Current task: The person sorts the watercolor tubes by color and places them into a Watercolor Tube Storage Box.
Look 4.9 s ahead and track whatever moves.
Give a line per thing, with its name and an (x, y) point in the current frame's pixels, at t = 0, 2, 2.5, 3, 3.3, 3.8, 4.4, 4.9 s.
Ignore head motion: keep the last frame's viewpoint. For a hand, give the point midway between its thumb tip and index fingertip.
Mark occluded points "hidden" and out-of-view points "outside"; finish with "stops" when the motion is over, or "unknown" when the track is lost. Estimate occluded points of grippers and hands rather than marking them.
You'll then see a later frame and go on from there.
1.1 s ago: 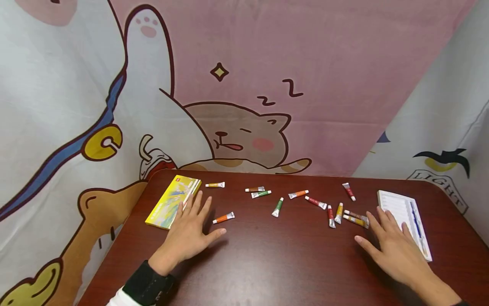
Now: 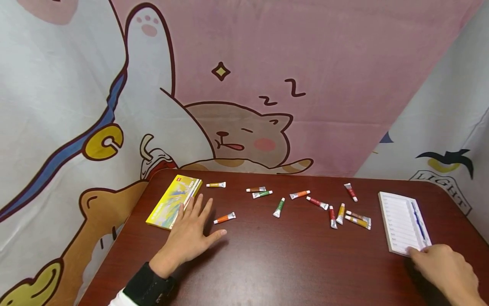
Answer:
white slotted paint tray with brush: (404, 224) hidden hidden (375, 261) (357, 255) (334, 252) (309, 247) (294, 244)
left hand: (216, 218) (228, 224) (231, 224) (235, 225) (237, 226) (245, 233) (258, 251) (259, 250)

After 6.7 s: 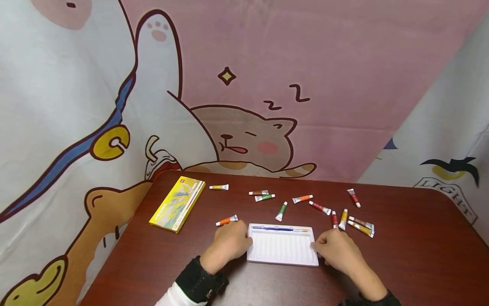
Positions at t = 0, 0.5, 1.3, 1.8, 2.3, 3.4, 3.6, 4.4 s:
orange paint tube: (227, 221) (227, 221) (227, 221) (231, 219) (230, 220) (247, 228) (251, 232) (253, 238)
left hand: (244, 245) (244, 239) (229, 215) (230, 223) (228, 225) (244, 232) (247, 237) (252, 249)

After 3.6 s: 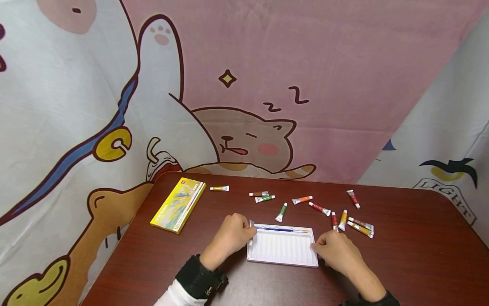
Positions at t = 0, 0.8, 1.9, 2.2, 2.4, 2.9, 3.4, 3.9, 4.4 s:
orange paint tube: (251, 232) (253, 238) (254, 242) stops
left hand: (247, 237) (252, 249) stops
right hand: (317, 253) (317, 254) (317, 254) (317, 254) (317, 253) (318, 253) (318, 253) (317, 253) (316, 243)

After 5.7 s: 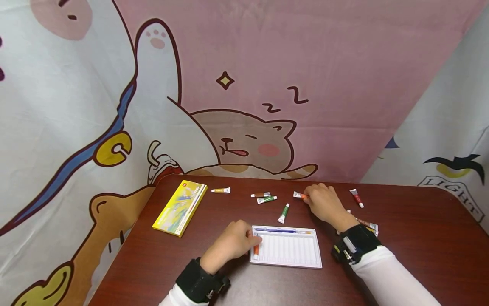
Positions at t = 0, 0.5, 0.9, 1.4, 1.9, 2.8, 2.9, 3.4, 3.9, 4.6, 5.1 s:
light orange paint tube: (303, 196) (296, 204) (287, 221) (281, 231) (276, 232) (264, 228) (264, 230) (262, 241) stops
left hand: (254, 245) (265, 227) (274, 229) (280, 236) (278, 236) (264, 232) (264, 233) (259, 245) (255, 249) (254, 251) (256, 255)
right hand: (305, 200) (295, 209) (286, 228) (279, 239) (285, 238) (323, 248) (323, 249) (321, 254) stops

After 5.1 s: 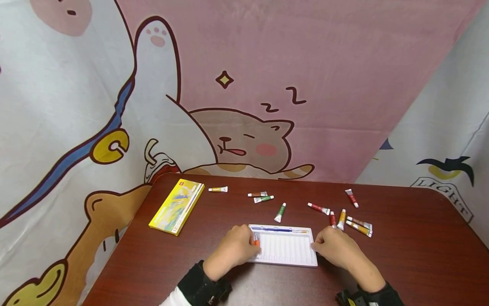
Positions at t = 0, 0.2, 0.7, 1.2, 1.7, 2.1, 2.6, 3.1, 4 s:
left hand: (253, 253) (254, 255) (252, 255) (252, 255) (251, 256) (251, 254) (250, 251) (250, 233) (229, 192)

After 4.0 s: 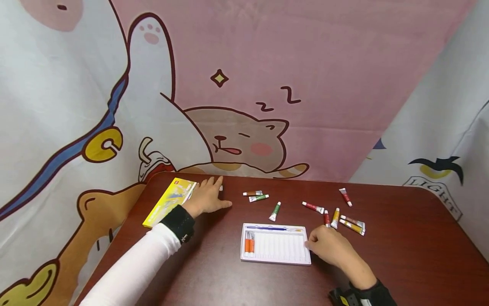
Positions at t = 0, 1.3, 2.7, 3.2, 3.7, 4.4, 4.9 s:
yellow paint tube: hidden (220, 189) (253, 239) (255, 237) (257, 238) (257, 242) (256, 243)
left hand: (224, 191) (219, 195) (248, 241) (251, 247) (253, 248) (252, 251) (253, 253)

